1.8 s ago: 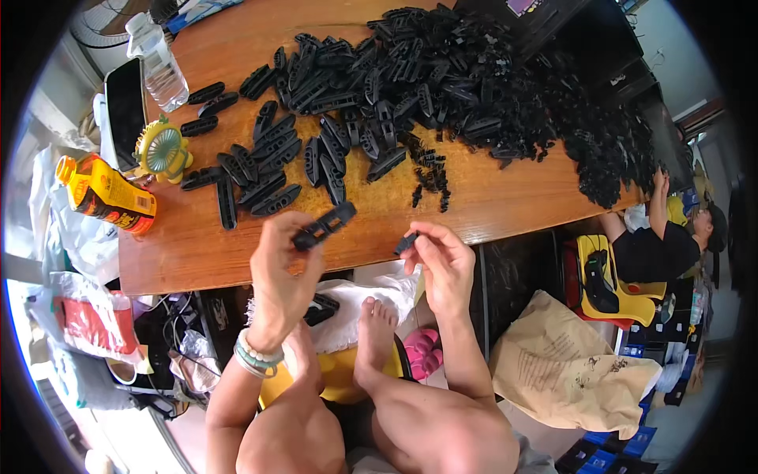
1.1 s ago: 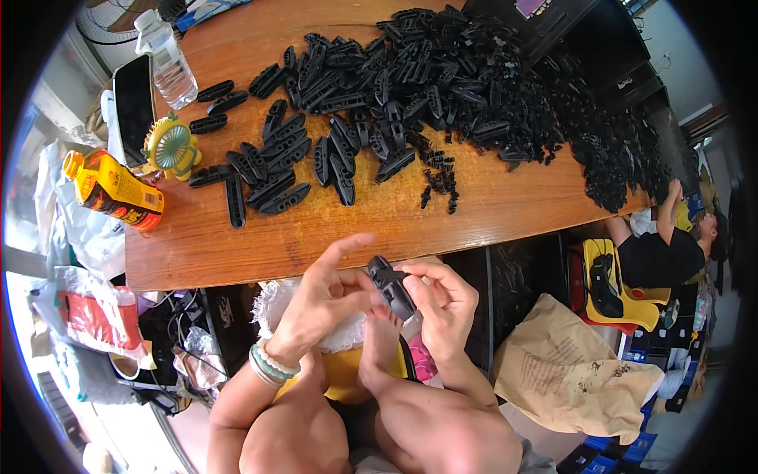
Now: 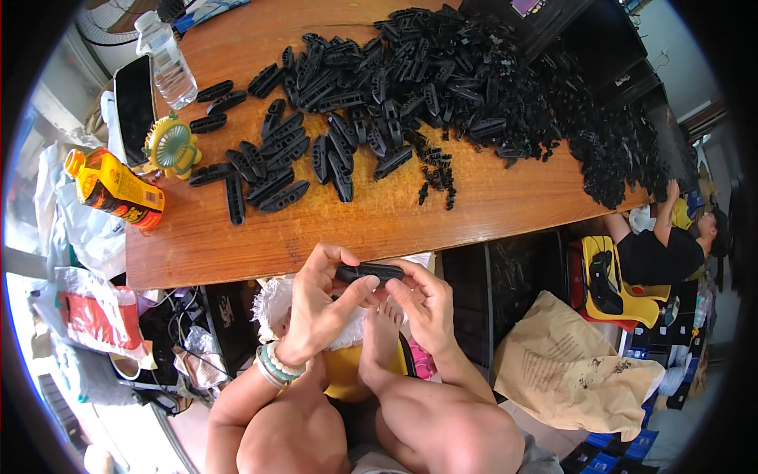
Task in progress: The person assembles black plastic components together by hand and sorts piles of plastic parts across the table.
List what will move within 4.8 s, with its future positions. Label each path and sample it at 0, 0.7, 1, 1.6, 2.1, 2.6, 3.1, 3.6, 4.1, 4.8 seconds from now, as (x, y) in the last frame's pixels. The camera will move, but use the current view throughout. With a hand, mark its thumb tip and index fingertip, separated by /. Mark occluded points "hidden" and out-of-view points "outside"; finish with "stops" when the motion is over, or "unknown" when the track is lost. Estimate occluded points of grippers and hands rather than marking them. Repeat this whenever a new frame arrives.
black oblong plastic shell: (284, 197) (290, 202) (331, 232) (370, 257) (360, 262) (381, 283) hidden hidden hidden hidden
black oblong plastic shell: (270, 187) (270, 187) (270, 187) (270, 187) (270, 187) (270, 187) (295, 205) (338, 233) (359, 273) (379, 274)
small black plastic insert: hidden hidden (414, 201) (382, 252) hidden hidden hidden hidden hidden hidden
small black plastic insert: hidden hidden hidden hidden hidden hidden hidden (400, 250) (373, 269) hidden
left hand: (372, 282)/(354, 263) (287, 211)/(278, 194) (317, 238)/(323, 221) (371, 277)/(363, 254) (358, 272)/(354, 256) (270, 201)/(266, 184) (280, 218)/(275, 196) (332, 257)/(320, 237) (377, 285)/(368, 258) (386, 287)/(389, 253)
right hand: (387, 283)/(384, 266) (426, 187)/(427, 180) (422, 201)/(422, 185) (398, 260)/(395, 246) (382, 268)/(385, 241) (392, 284)/(391, 276) (457, 195)/(459, 187) (416, 254)/(410, 238) (390, 271)/(388, 257) (398, 281)/(394, 266)

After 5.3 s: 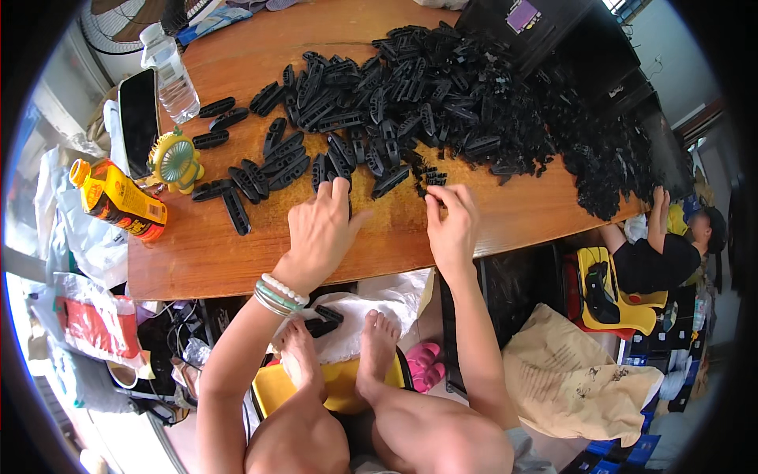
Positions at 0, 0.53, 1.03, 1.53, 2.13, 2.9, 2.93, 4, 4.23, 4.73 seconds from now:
black oblong plastic shell: (341, 210) (339, 225) (369, 250) (362, 271) (388, 301) hidden hidden hidden hidden hidden
black oblong plastic shell: (319, 172) (319, 172) (319, 172) (319, 172) (319, 172) (324, 210) (326, 213) (346, 248) (373, 254) (368, 278)
small black plastic insert: hidden (415, 206) (378, 250) (374, 269) hidden hidden hidden hidden hidden hidden
small black plastic insert: hidden hidden hidden hidden hidden hidden hidden hidden (381, 248) (375, 275)
left hand: (361, 213)/(339, 192) (323, 233)/(325, 221) (361, 269)/(351, 246) (368, 282)/(360, 255) (362, 257)/(346, 240) (319, 220)/(309, 210) (319, 225)/(309, 212) (342, 261)/(333, 244) (365, 272)/(352, 253) (379, 293)/(369, 261)
right hand: (428, 197)/(431, 191) (419, 205)/(418, 192) (390, 258)/(386, 241) (390, 274)/(392, 258) (398, 301)/(396, 286) (390, 195)/(386, 187) (390, 194)/(387, 186) (427, 202)/(430, 193) (397, 251)/(391, 239) (388, 278)/(384, 268)

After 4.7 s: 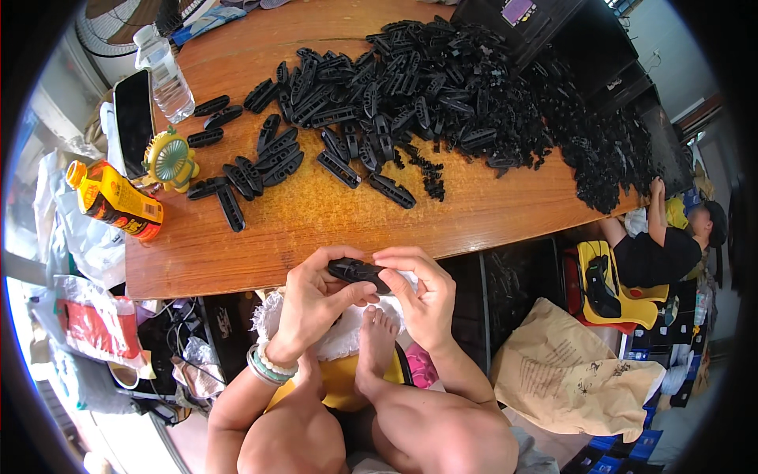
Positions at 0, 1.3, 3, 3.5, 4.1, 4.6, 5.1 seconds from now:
black oblong plastic shell: (359, 274) (367, 275) hidden (453, 290) (348, 226) (340, 245) (362, 268)
small black plastic insert: hidden hidden hidden hidden hidden (418, 165) (367, 265)
left hand: (372, 289)/(362, 257) (367, 283)/(365, 268) (394, 339)/(401, 317) (388, 340)/(393, 314) (353, 242)/(345, 219) (348, 254)/(338, 234) (371, 278)/(363, 259)
right hand: (381, 274)/(377, 264) (382, 284)/(379, 264) (451, 268)/(457, 272) (462, 293)/(465, 296) (422, 180)/(421, 177) (417, 168)/(420, 166) (379, 269)/(374, 252)

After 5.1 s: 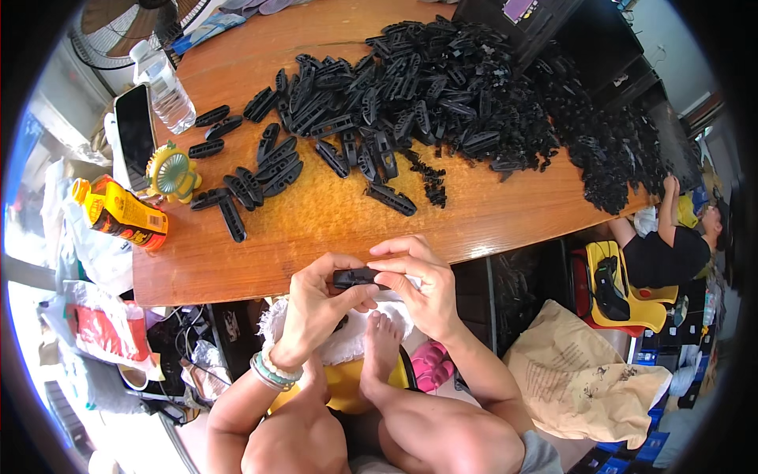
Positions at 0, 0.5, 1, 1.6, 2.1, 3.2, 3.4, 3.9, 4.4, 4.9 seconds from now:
black oblong plastic shell: (232, 219) (232, 219) (238, 225) (309, 243) (325, 252) (359, 284) (349, 281) (351, 282) hidden hidden
black oblong plastic shell: hidden hidden hidden hidden hidden hidden hidden (237, 193) (264, 203) (296, 231)
black oblong plastic shell: hidden hidden hidden hidden hidden hidden hidden (248, 185) (276, 198) (298, 210)
black oblong plastic shell: (210, 199) (210, 199) (210, 199) (210, 199) (210, 199) (210, 199) (210, 199) (210, 199) (223, 194) (248, 211)
left hand: (370, 287)/(362, 268) (358, 297)/(361, 281) (230, 241)/(236, 215) (308, 250)/(294, 226) (319, 258)/(310, 231) (353, 285)/(342, 255) (353, 289)/(337, 269) (350, 290)/(339, 275) (257, 218)/(264, 185) (282, 235)/(279, 226)
right hand: (377, 278)/(373, 262) (379, 297)/(373, 276) (386, 209)/(388, 202) (380, 195)/(371, 184) (378, 197)/(373, 192) (375, 276)/(367, 261) (370, 282)/(365, 267) (366, 293)/(364, 275) (393, 250)/(390, 246) (385, 180)/(383, 170)

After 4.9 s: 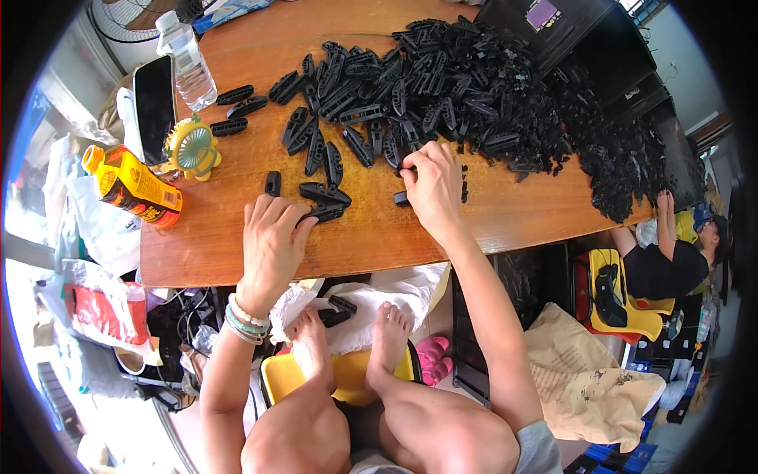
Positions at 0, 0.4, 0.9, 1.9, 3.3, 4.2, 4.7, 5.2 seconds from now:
black oblong plastic shell: (322, 214) (321, 217) (435, 280) hidden (384, 245) (388, 276) hidden hidden
black oblong plastic shell: (324, 194) (324, 194) (324, 194) (324, 194) (324, 194) (324, 194) (328, 209) (332, 220)
left hand: (305, 219)/(303, 210) (304, 219)/(303, 213) (421, 275)/(428, 249) (397, 366)/(399, 349) (367, 263)/(367, 237) (381, 288)/(376, 268) (325, 223)/(326, 216) (328, 230)/(323, 212)
right hand: (408, 172)/(407, 162) (407, 175)/(407, 170) (433, 274)/(414, 263) (468, 279)/(478, 278) (421, 221)/(422, 212) (397, 293)/(398, 268) (452, 187)/(450, 183) (463, 149)/(466, 151)

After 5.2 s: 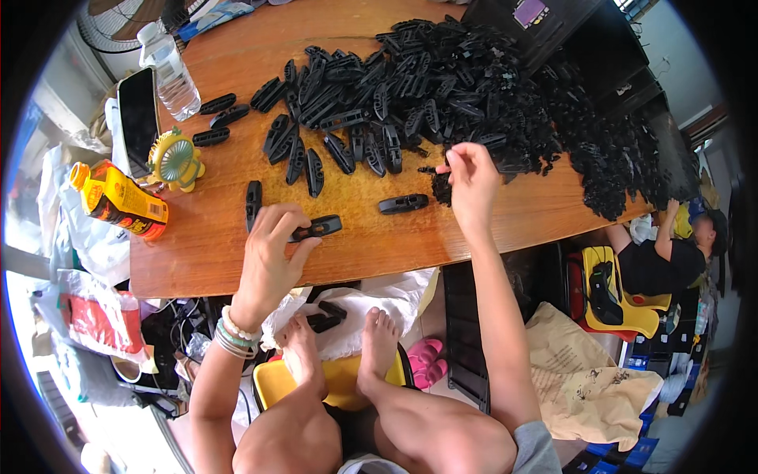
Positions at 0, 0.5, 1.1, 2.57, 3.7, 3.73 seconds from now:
black oblong plastic shell: (313, 229) (350, 271) (344, 275) hidden hidden hidden
black oblong plastic shell: (253, 204) (253, 204) (253, 204) (334, 241) (373, 283) (381, 297)
small black plastic insert: (430, 169) (363, 267) (356, 271) hidden hidden hidden
left hand: (309, 240)/(303, 221) (357, 283)/(349, 260) (352, 283)/(350, 264) (330, 258)/(322, 233) (355, 277)/(351, 250) (344, 259)/(338, 230)
right hand: (446, 152)/(448, 154) (378, 263)/(373, 257) (367, 274)/(367, 262) (411, 224)/(413, 210) (391, 292)/(387, 275) (392, 297)/(388, 282)

